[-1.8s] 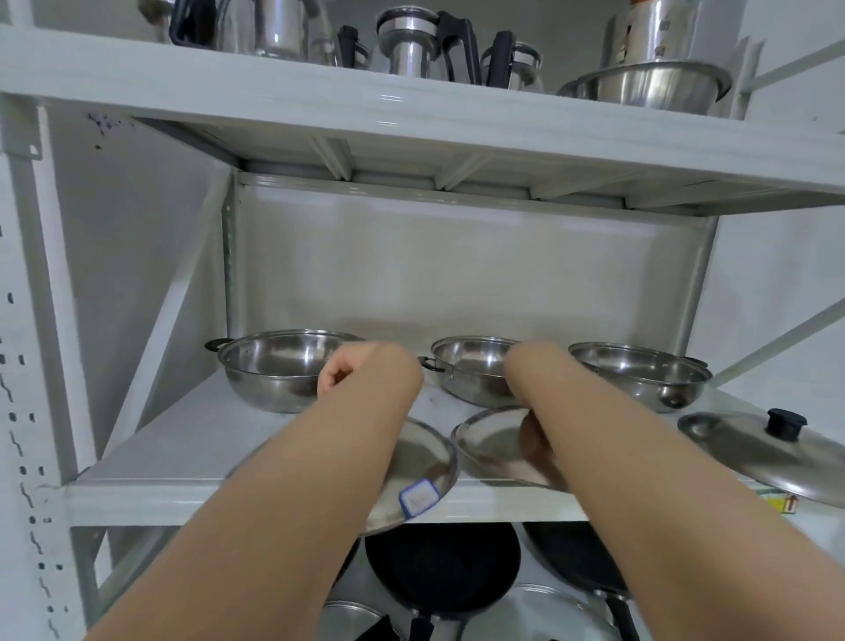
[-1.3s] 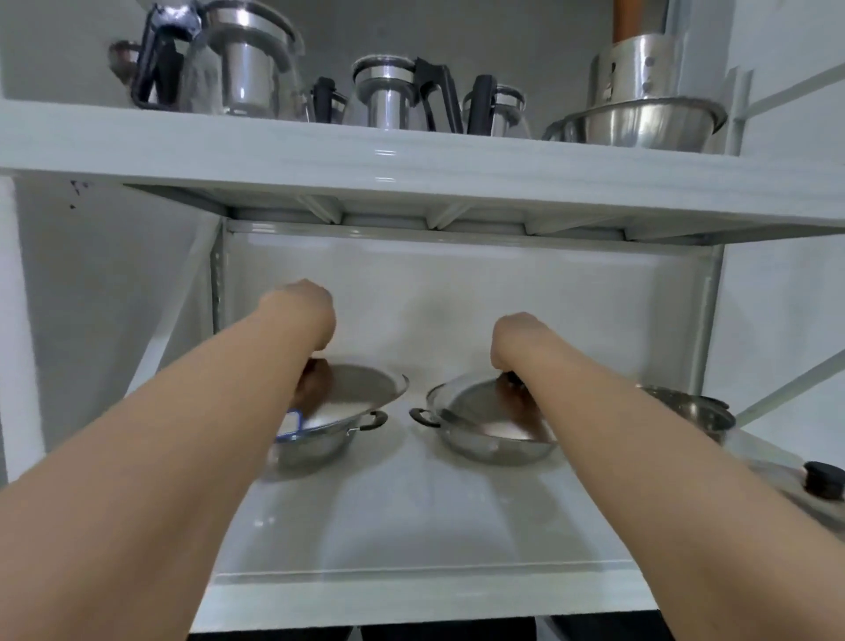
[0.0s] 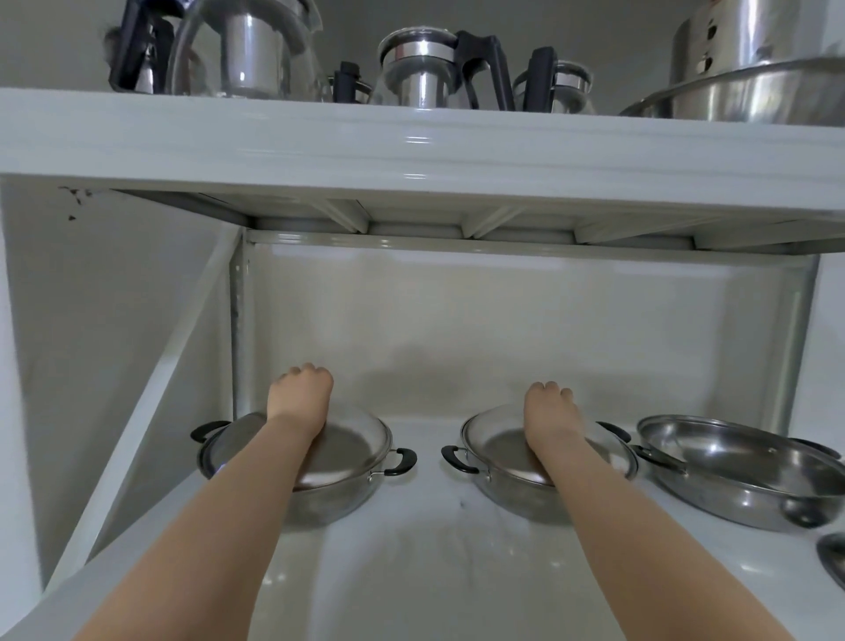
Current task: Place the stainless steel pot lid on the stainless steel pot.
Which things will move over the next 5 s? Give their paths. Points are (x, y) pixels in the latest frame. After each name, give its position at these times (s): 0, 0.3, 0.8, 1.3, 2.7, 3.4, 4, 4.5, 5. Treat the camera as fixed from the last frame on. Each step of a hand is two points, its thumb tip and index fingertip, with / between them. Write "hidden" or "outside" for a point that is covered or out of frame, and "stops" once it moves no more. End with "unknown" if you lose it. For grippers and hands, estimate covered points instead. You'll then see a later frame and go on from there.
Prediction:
stainless steel lid with blue sticker: (297, 444) (296, 445) (303, 428) stops
stainless steel lid with black knob: (833, 558) (833, 558) (833, 558) (833, 558) outside (778, 438) (749, 453) (753, 455) (759, 459)
left hand: (307, 386)/(312, 384) (307, 390)/(311, 386) (366, 380)/(364, 377) (602, 418)/(591, 423) (711, 485)/(688, 468) (677, 446)/(660, 432) (684, 440)/(666, 426) (683, 444)/(663, 433) (708, 436)/(690, 430)
right hand: (546, 408)/(540, 396) (547, 407)/(542, 395) (548, 412)/(547, 404) (663, 469)/(664, 456) outside (770, 395)/(751, 382) (745, 416)/(728, 404) (747, 412)/(727, 402) (748, 423)/(734, 410)

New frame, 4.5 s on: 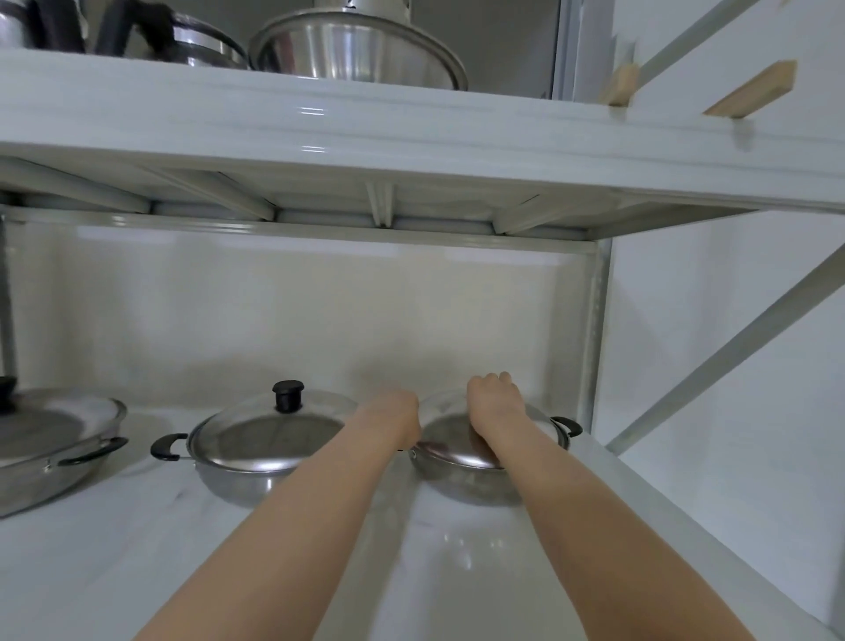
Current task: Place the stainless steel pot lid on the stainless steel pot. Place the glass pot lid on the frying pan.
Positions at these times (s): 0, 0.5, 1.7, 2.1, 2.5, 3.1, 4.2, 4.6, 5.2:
stainless steel lid with black knob: (486, 434) (480, 436) (475, 418) stops
left hand: (403, 424)/(399, 414) (416, 415)/(414, 409) outside/(74, 618) outside outside outside outside outside outside
right hand: (485, 391)/(480, 383) (473, 402)/(476, 389) (112, 593)/(63, 631) outside outside outside outside outside outside/(28, 617)

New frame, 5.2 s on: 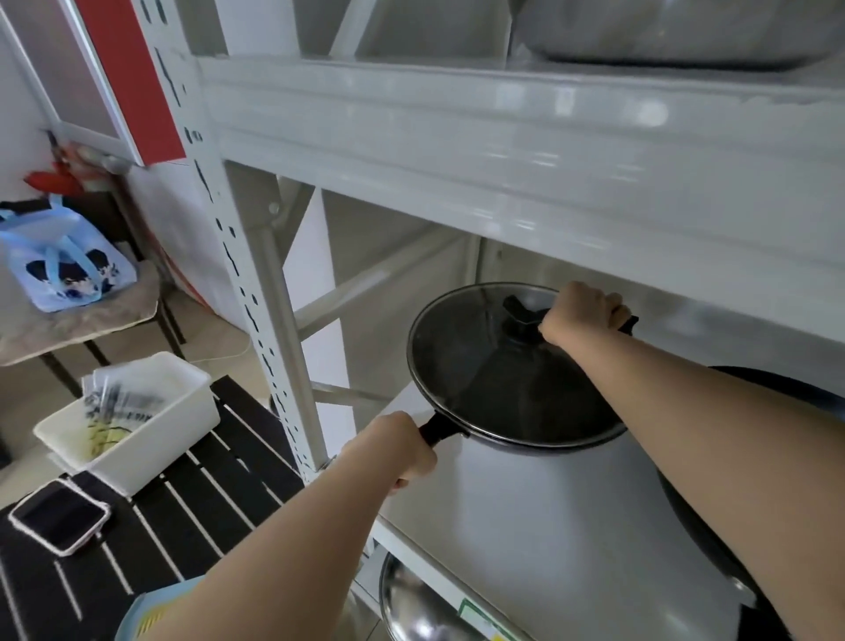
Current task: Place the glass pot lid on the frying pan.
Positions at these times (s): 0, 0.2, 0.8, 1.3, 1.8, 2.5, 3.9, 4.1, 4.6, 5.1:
glass lid with reddish wooden knob: outside outside outside outside outside outside outside outside outside (843, 512)
left hand: (411, 459)/(401, 454) (414, 464)/(406, 449) (460, 458)/(436, 418) outside/(705, 620) outside outside outside outside outside outside
right hand: (556, 306)/(562, 292) (550, 331)/(568, 310) (555, 413)/(575, 359) outside outside outside outside (843, 437)/outside (831, 439)/outside outside

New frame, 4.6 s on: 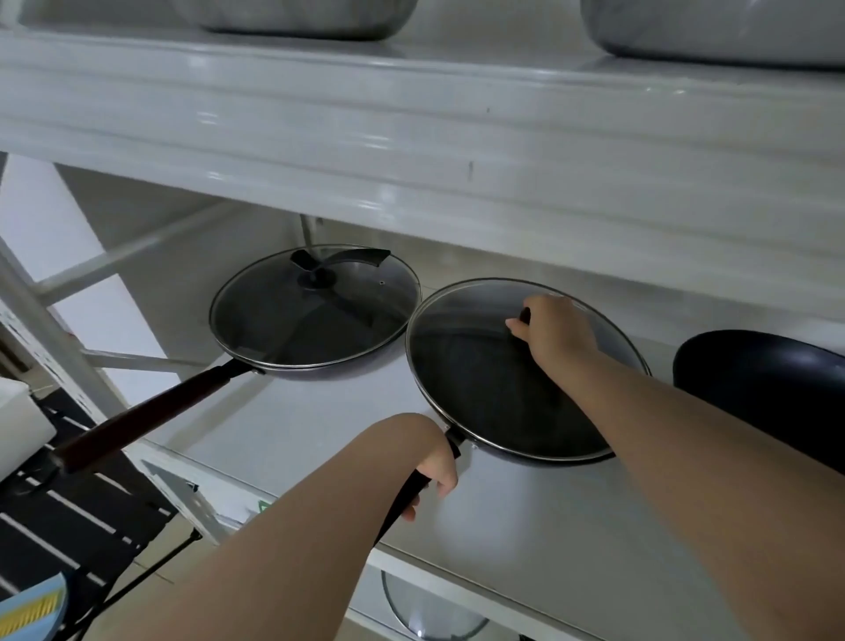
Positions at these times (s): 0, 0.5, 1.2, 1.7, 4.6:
left hand: (439, 487)/(421, 485) (537, 445)/(525, 430) outside outside/(812, 606) outside
right hand: (510, 316)/(528, 325) (615, 358)/(630, 343) outside outside (839, 379)/outside

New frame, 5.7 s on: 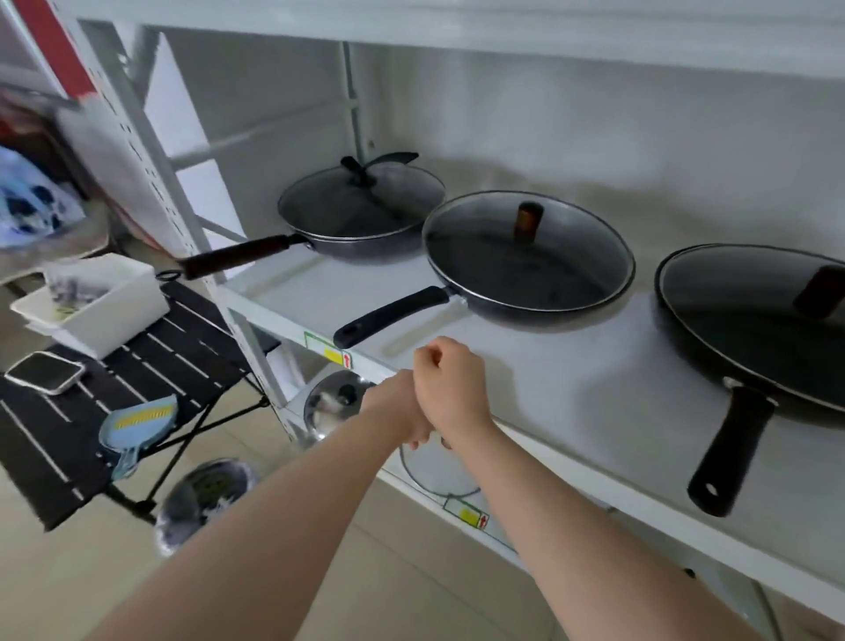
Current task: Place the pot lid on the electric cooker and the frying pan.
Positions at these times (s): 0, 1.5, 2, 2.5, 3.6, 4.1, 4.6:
small stainless steel lid: (337, 403) (337, 403) (337, 403) (337, 403) (347, 394) (369, 345) (381, 340)
glass lid with gold crown knob: (440, 467) (440, 467) (440, 467) (440, 467) (418, 447) (444, 380) (488, 368)

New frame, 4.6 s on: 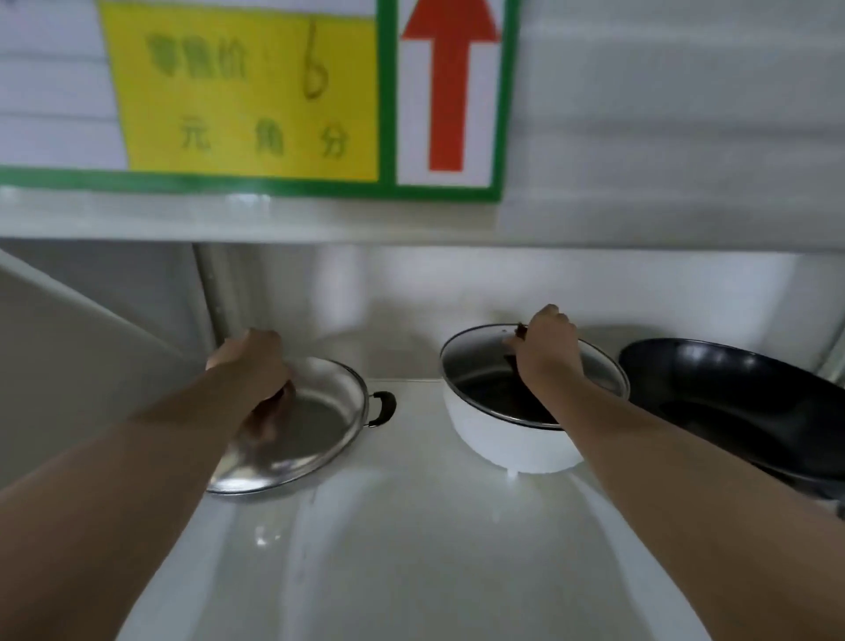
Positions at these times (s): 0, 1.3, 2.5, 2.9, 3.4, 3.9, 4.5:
small stainless steel lid: (275, 424) (282, 414) (609, 441) (609, 441) hidden hidden hidden
left hand: (293, 367)/(273, 365) (277, 362)/(273, 365) (701, 386)/(676, 376) (835, 511)/(791, 500) (823, 526)/(790, 485) (791, 520)/(761, 482) (809, 533)/(770, 481)
right hand: (514, 333)/(543, 320) (516, 340)/(538, 324) (736, 378)/(708, 372) outside outside outside outside

